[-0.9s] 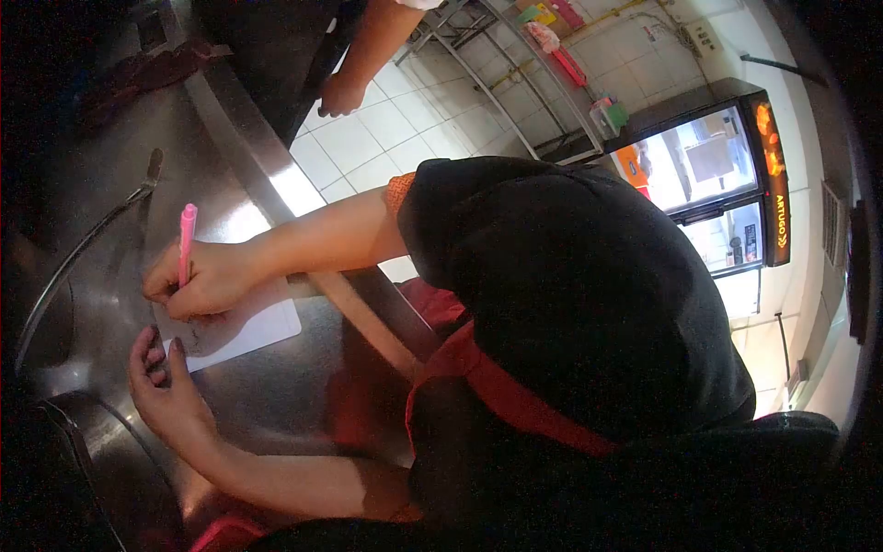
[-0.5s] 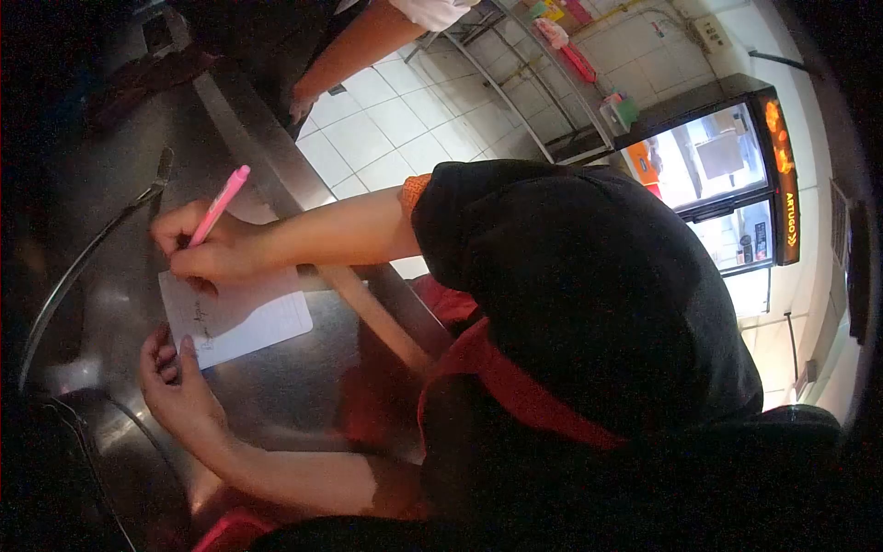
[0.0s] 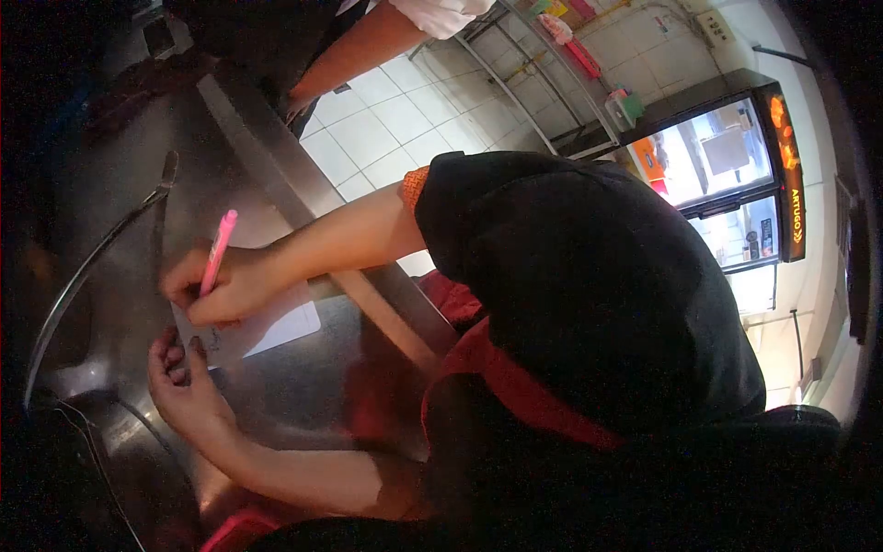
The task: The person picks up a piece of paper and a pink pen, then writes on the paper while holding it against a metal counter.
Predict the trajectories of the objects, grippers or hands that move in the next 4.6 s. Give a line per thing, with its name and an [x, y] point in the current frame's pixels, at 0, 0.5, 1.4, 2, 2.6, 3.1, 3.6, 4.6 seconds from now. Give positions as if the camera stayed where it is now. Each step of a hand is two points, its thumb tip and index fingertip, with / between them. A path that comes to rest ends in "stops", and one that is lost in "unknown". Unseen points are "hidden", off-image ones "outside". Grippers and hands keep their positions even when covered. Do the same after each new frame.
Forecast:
pink pen: [217, 255] [225, 287] [205, 289] [207, 283] stops
right hand: [200, 325]/[208, 313] [207, 346]/[202, 326] [208, 357]/[213, 342] [208, 356]/[210, 343] [206, 357]/[197, 354] [208, 351]/[209, 335] stops

